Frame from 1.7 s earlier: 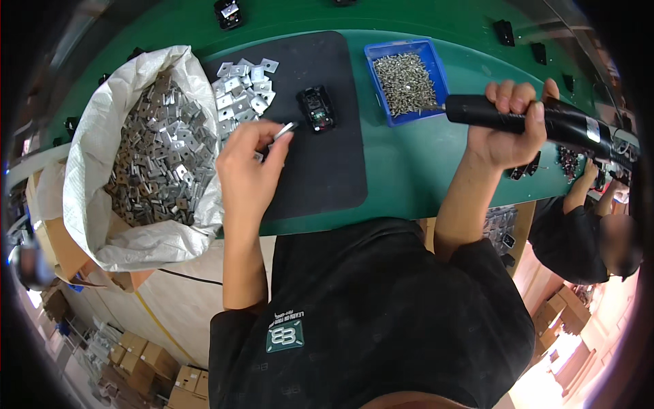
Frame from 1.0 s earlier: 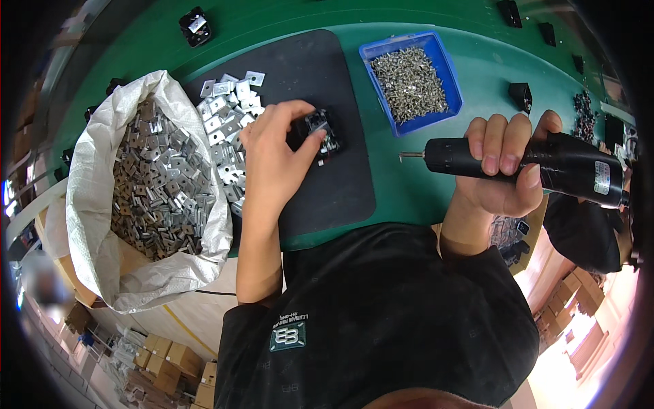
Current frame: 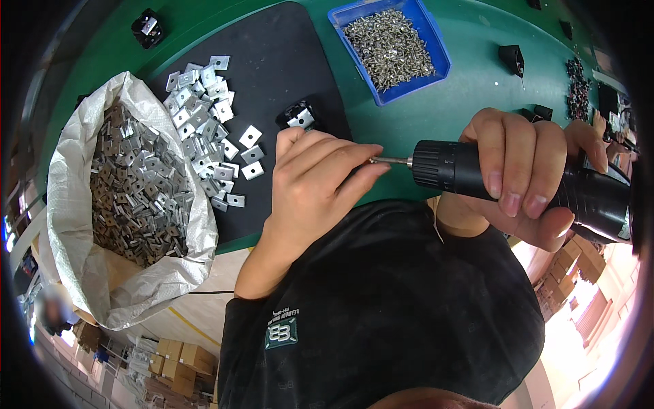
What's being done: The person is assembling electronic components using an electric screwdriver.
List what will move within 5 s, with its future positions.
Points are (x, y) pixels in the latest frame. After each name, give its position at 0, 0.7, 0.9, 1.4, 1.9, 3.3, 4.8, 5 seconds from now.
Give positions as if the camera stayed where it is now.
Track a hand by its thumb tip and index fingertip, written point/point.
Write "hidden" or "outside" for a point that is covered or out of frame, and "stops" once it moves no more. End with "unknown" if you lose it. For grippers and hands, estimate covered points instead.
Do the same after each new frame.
black electric screwdriver: (526, 182) (494, 164) (475, 137) (420, 119) (402, 132) (373, 158) (514, 167) (516, 156)
black plastic housing: (299, 118) (299, 118) (299, 118) (313, 131) (314, 133) (310, 133) outside outside
square metal bracket with hole: (300, 120) (300, 120) (300, 120) (308, 121) (310, 123) (312, 117) hidden outside
left hand: (381, 173)/(367, 152) (362, 180)/(340, 126) (330, 177)/(287, 87) (322, 151)/(298, 102) (321, 153)/(301, 102) (323, 151)/(303, 102) outside outside
right hand: (553, 246)/(602, 169) (528, 246)/(584, 122) (511, 215)/(559, 77) (370, 151)/(413, 50) (361, 168)/(401, 76) (330, 186)/(346, 150) (478, 199)/(501, 145) (485, 193)/(505, 136)

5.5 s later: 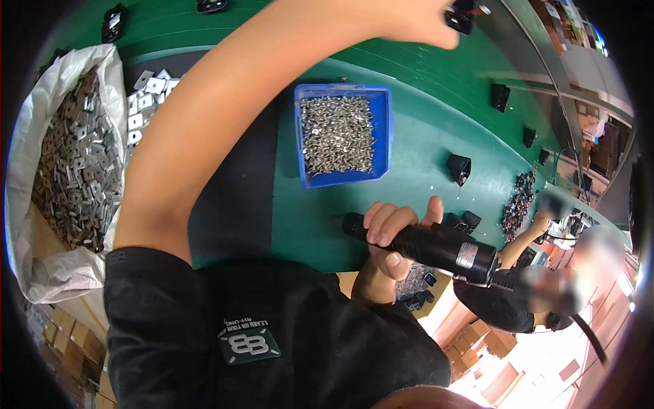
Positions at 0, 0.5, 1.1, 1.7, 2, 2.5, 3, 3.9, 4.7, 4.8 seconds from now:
black electric screwdriver: (421, 243) (453, 258) (458, 209) (456, 221) (411, 271) (362, 318) (317, 321) (346, 287) (376, 262) (372, 260)
black plastic housing: (461, 15) (227, 184) (234, 186) (224, 166) (224, 166) (224, 166) (224, 166) (224, 166) (225, 166) (224, 174)
square metal bracket with hole: hidden hidden hidden (185, 184) (185, 184) (185, 184) (185, 184) (206, 170) (225, 168) (228, 168)
left hand: (447, 25)/outside (235, 196)/(229, 143) (245, 202)/(241, 151) (275, 223)/(264, 185) (280, 224)/(280, 204) (236, 248)/(241, 236) (232, 240)/(239, 215) (200, 177)/(192, 170) (237, 157)/(235, 145) (239, 159)/(238, 142)
right hand: (391, 264)/(443, 194) (450, 263)/(516, 238) (451, 183)/(511, 171) (489, 241)/(533, 177) (442, 326)/(510, 240) (402, 395)/(493, 343) (350, 397)/(414, 389) (352, 334)/(441, 241) (382, 309)/(470, 187) (382, 309)/(466, 182)

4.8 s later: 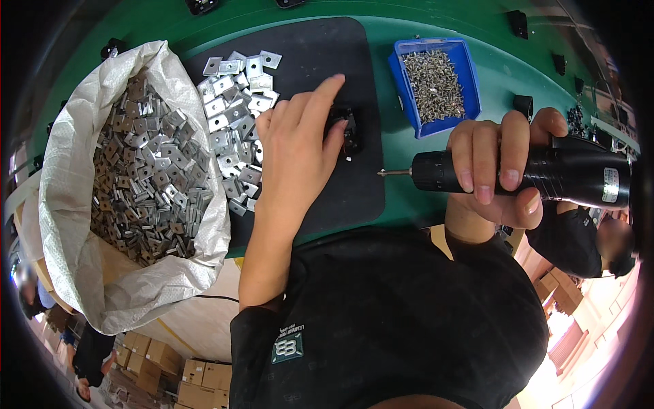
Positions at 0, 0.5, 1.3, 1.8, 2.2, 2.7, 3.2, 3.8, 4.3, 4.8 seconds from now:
black electric screwdriver: (521, 173) (509, 164) (480, 149) (470, 156) (489, 152) (543, 146) (547, 154) (565, 151) (554, 123) (552, 118)
black plastic housing: (345, 130) (345, 130) (349, 139) (345, 140) (349, 141) outside (226, 4) stops
black plastic housing: (517, 25) (517, 25) (517, 25) (517, 25) (517, 25) (517, 25) (517, 25) (523, 14) (334, 140) (331, 137)
square metal bracket with hole: (335, 134) (348, 131) (351, 133) (347, 133) (347, 132) outside outside outside stops
left hand: (340, 125)/(339, 108) (348, 176)/(325, 104) (360, 162)/(345, 110) (359, 163)/(345, 110) (356, 160)/(345, 107) (369, 18)/outside (457, 2)/outside (500, 14)/outside (331, 157)/(320, 94) (290, 184)/(274, 161)
right hand: (533, 216)/(566, 100) (509, 204)/(561, 103) (447, 156)/(511, 81) (417, 163)/(472, 125) (431, 175)/(507, 56) (517, 146)/(535, 93) (528, 157)/(530, 100) (558, 157)/(554, 98) (529, 98)/(565, 69) (560, 114)/(583, 81)

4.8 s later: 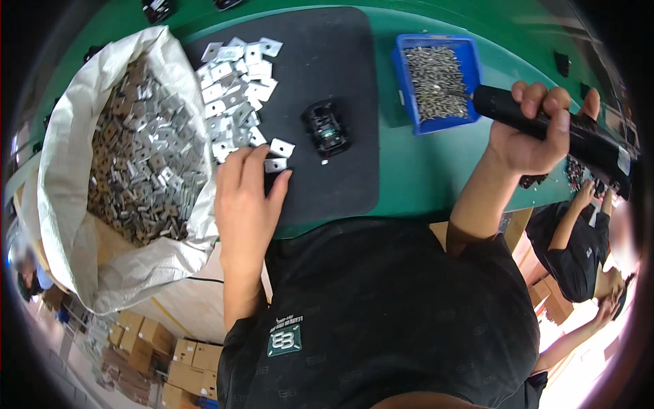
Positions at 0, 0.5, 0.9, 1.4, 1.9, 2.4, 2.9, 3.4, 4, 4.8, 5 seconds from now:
black electric screwdriver: (554, 127) (547, 125) (548, 140) (546, 136) (544, 126) (550, 129) (550, 125) (564, 145) (568, 157) stops
black plastic housing: (326, 129) (326, 129) (326, 129) (324, 130) (323, 132) (324, 144) (339, 146) stops
square metal bracket with hole: (275, 165) (274, 168) (294, 141) (322, 133) (324, 123) (324, 133) stops
left hand: (282, 174)/(267, 151) (272, 177)/(266, 163) (286, 148)/(275, 142) (313, 141)/(305, 131) (314, 129)/(312, 103) (321, 134)/(325, 109) (352, 127)/(348, 91) (437, 120)/(438, 104) (443, 123)/(441, 109) stops
right hand: (563, 124)/(590, 92) (562, 129)/(586, 91) (569, 150)/(592, 105) (561, 147)/(587, 102) (536, 111)/(567, 85) (559, 127)/(584, 97) (558, 119)/(575, 84) (580, 150)/(598, 110) (584, 170)/(608, 127) (577, 183)/(609, 142) (579, 178)/(609, 139)

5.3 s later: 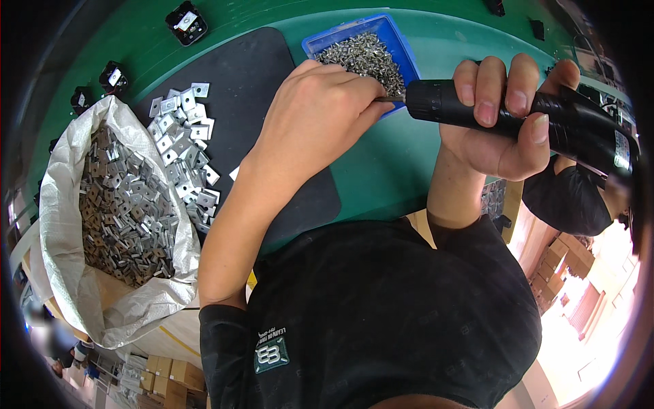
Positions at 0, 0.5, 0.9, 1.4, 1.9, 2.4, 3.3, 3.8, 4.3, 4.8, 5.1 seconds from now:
black electric screwdriver: (523, 111) (521, 110) (429, 138) (340, 166) (329, 163) (306, 188) (529, 155) (431, 96) (415, 76) (444, 150) (445, 135)
black plastic housing: (276, 164) (276, 164) (276, 164) (277, 158) (276, 160) (271, 160) (232, 132) outside (261, 4) stops
square metal bracket with hole: (269, 155) (269, 155) (269, 155) (276, 150) (275, 151) (272, 151) (232, 122) outside (259, 2) stops
left hand: (379, 108)/(373, 98) (344, 118)/(334, 90) (262, 191)/(237, 150) (299, 179)/(259, 133) (299, 177)/(263, 133) (297, 179)/(267, 133) (273, 149)/(235, 92) (284, 30)/outside (271, 22)/outside (303, 51)/(280, 13) (326, 77)/(307, 39)
right hand: (543, 132)/(574, 72) (537, 123)/(566, 53) (461, 176)/(496, 55) (349, 194)/(369, 45) (318, 181)/(323, 42) (294, 215)/(305, 154) unknown

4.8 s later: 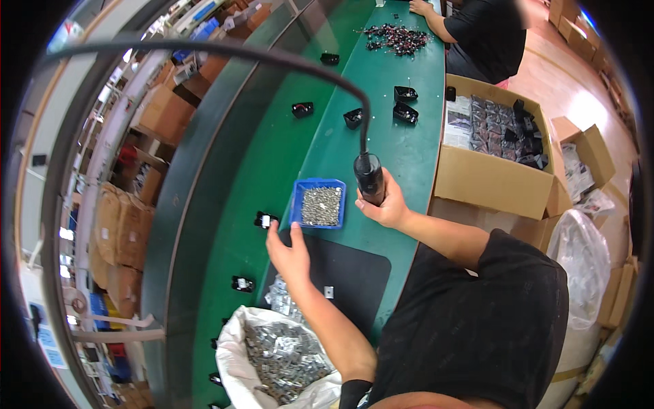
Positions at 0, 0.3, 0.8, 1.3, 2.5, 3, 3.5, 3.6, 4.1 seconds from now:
black electric screwdriver: (370, 181) (365, 176) (348, 196) (334, 220) (355, 187) (361, 192) (351, 186) (356, 187) (343, 188)
black plastic housing: (302, 109) (302, 109) (302, 109) (300, 118) (341, 258) (352, 264) (336, 251) (334, 251) (337, 256)
left hand: (294, 227)/(273, 224) (310, 224)/(292, 221) (296, 169)/(274, 165) (314, 117)/(292, 108) (341, 274)/(338, 268) (366, 265)/(348, 268) (343, 262)/(341, 256) (337, 265)/(339, 257) (359, 269)/(335, 257)
right hand: (357, 206)/(359, 172) (354, 197)/(362, 166) (348, 219)/(342, 181) (344, 236)/(330, 198) (347, 216)/(342, 180) (354, 214)/(354, 179) (349, 213)/(344, 178) (351, 211)/(347, 177) (343, 213)/(341, 176)

